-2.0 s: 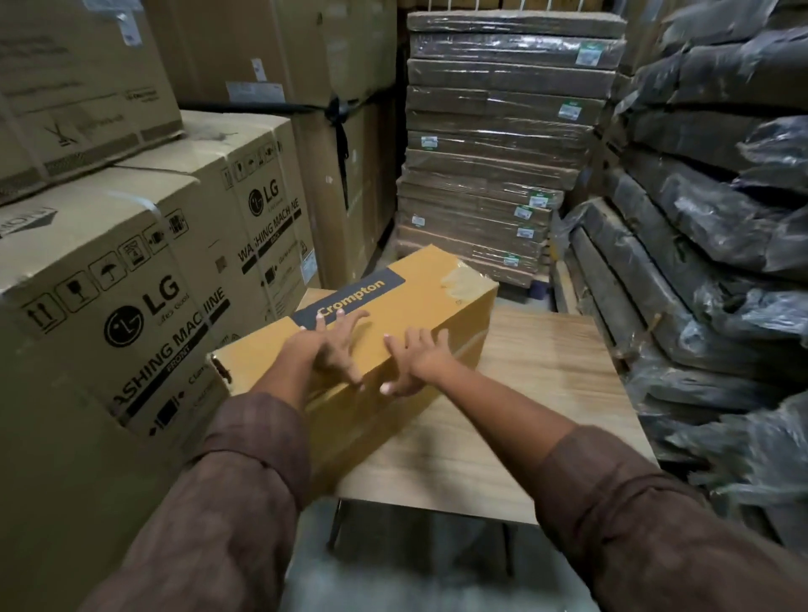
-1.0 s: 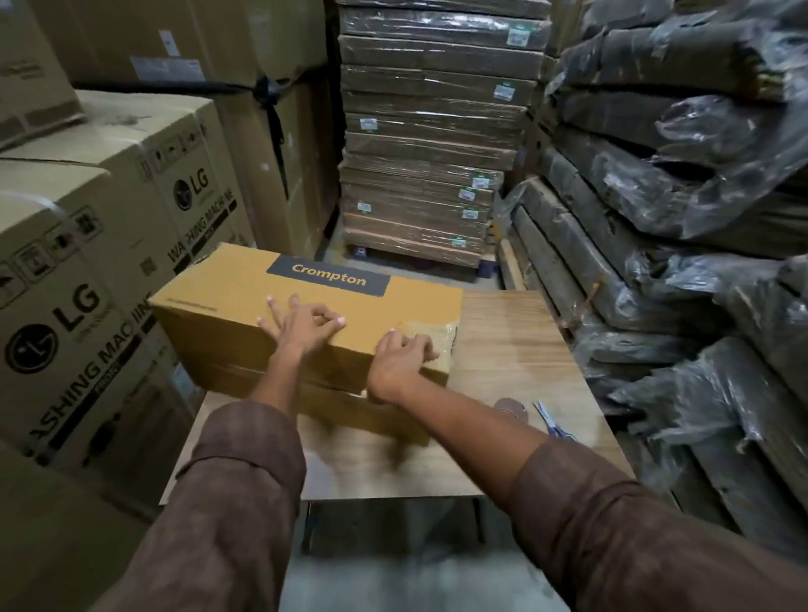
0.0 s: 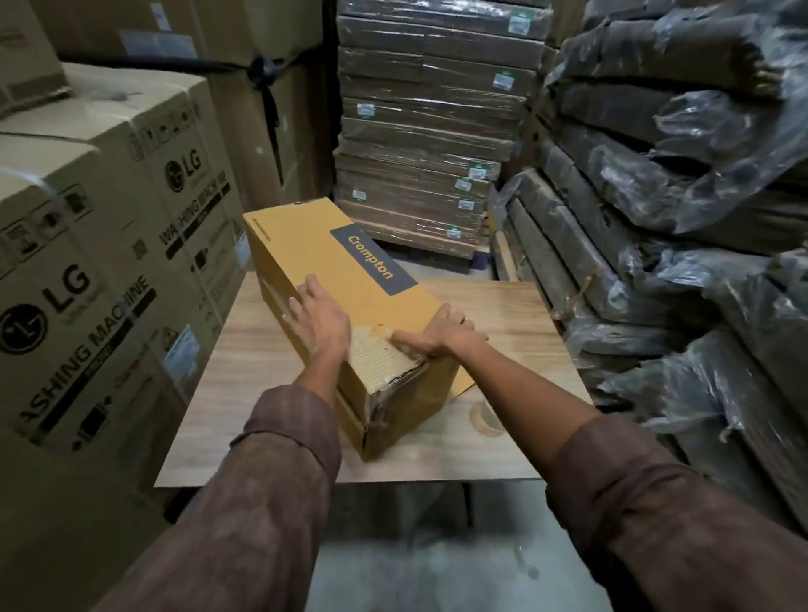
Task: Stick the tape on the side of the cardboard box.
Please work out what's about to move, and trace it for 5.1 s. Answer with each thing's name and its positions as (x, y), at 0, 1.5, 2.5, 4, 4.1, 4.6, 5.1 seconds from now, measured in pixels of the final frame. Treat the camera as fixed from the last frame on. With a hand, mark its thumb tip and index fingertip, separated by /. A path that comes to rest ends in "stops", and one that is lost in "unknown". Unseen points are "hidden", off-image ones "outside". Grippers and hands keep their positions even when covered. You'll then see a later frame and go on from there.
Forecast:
left hand: (323, 307)/(310, 282) (330, 314)/(324, 299) (380, 388)/(360, 311) (376, 382)/(357, 311) (377, 382)/(357, 311) (376, 384)/(358, 312) (360, 416)/(374, 329)
right hand: (390, 331)/(448, 308) (382, 390)/(411, 303) (387, 380)/(413, 301) (397, 390)/(420, 305) (396, 383)/(419, 311) (411, 372)/(425, 309) (389, 411)/(400, 334)

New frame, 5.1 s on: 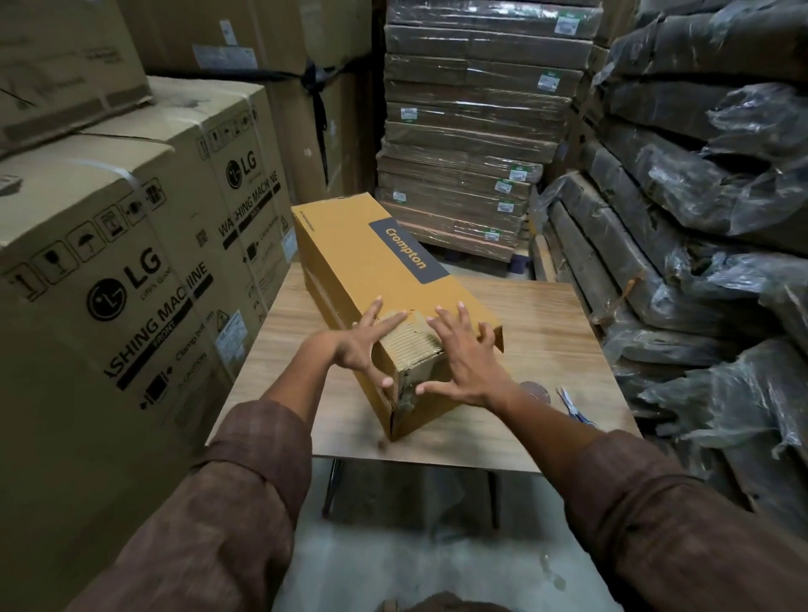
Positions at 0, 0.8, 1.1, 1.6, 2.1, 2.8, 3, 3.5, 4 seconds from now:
yellow Crompton cardboard box: (389, 303) (390, 294) (391, 295) (392, 299) (392, 301) (393, 303) (394, 301) (396, 304) (412, 285)
left hand: (389, 391)/(406, 313) (401, 404)/(395, 321) (402, 407)/(392, 323) (406, 412)/(387, 322) (404, 415)/(389, 324) (401, 409)/(373, 316) (410, 383)/(374, 314) (386, 357)/(326, 363) (402, 332)/(377, 363)
right hand: (416, 387)/(430, 318) (396, 395)/(433, 331) (397, 399)/(434, 330) (398, 402)/(433, 331) (406, 421)/(431, 341) (406, 420)/(429, 343) (408, 359)/(435, 335) (444, 308)/(487, 301) (481, 285)/(510, 294)

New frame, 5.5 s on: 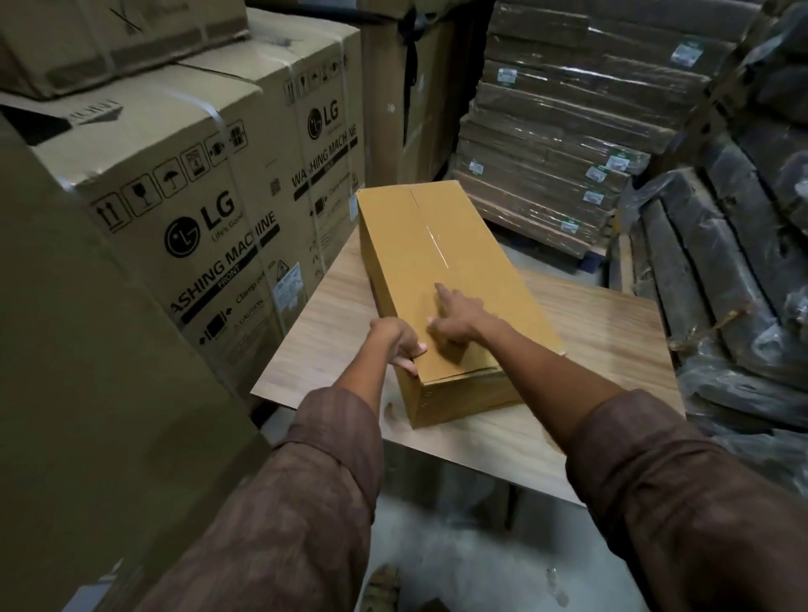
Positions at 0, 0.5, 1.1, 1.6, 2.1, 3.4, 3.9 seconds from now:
yellow Crompton cardboard box: (448, 297) (449, 299) (446, 299) (476, 310) (480, 308) (471, 284) (471, 275)
left hand: (423, 354)/(417, 363) (376, 340)/(358, 314) (399, 339)/(417, 306) (438, 353)/(447, 343) (367, 295)/(333, 277) (366, 344)/(374, 312) (363, 329)/(372, 302)
right hand: (425, 325)/(438, 284) (419, 359)/(429, 305) (503, 372)/(472, 318) (445, 365)/(428, 305) (471, 347)/(443, 310) (383, 331)/(404, 293) (384, 339)/(409, 311)

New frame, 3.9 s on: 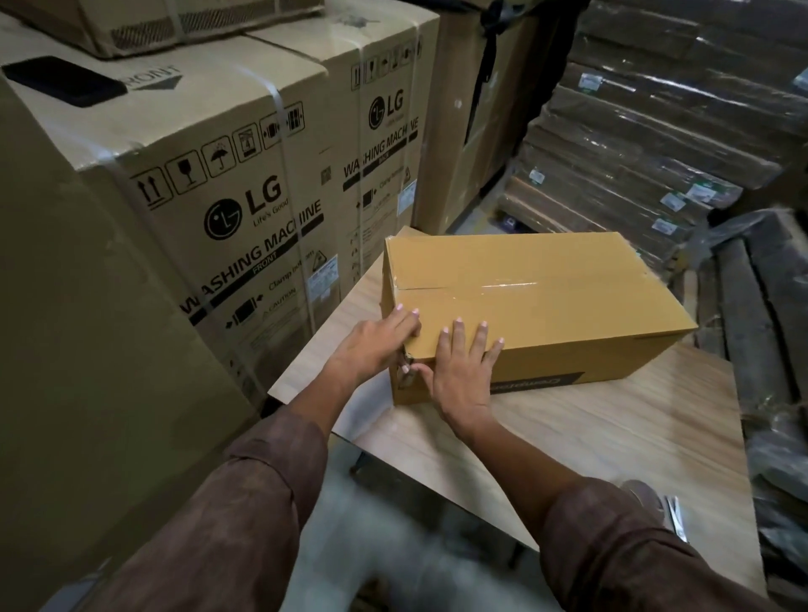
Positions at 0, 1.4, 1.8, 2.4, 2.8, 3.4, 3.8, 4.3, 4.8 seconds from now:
yellow Crompton cardboard box: (528, 312) (518, 314) (520, 316) (537, 334) (559, 369) (556, 352) (521, 346) (468, 328) (486, 345)
left hand: (396, 352)/(411, 324) (385, 346)/(414, 333) (376, 338)/(417, 328) (446, 388)/(441, 373) (477, 291)/(451, 279) (520, 301)/(500, 307) (476, 312)/(435, 334) (550, 356)/(522, 363) (551, 329)/(546, 307)
right hand: (417, 366)/(449, 338) (415, 378)/(445, 348) (418, 390)/(443, 332) (451, 401)/(481, 392) (482, 438)/(508, 412) (553, 334)/(572, 371) (561, 346)/(556, 361) (544, 381)/(545, 394) (514, 360)/(570, 372)

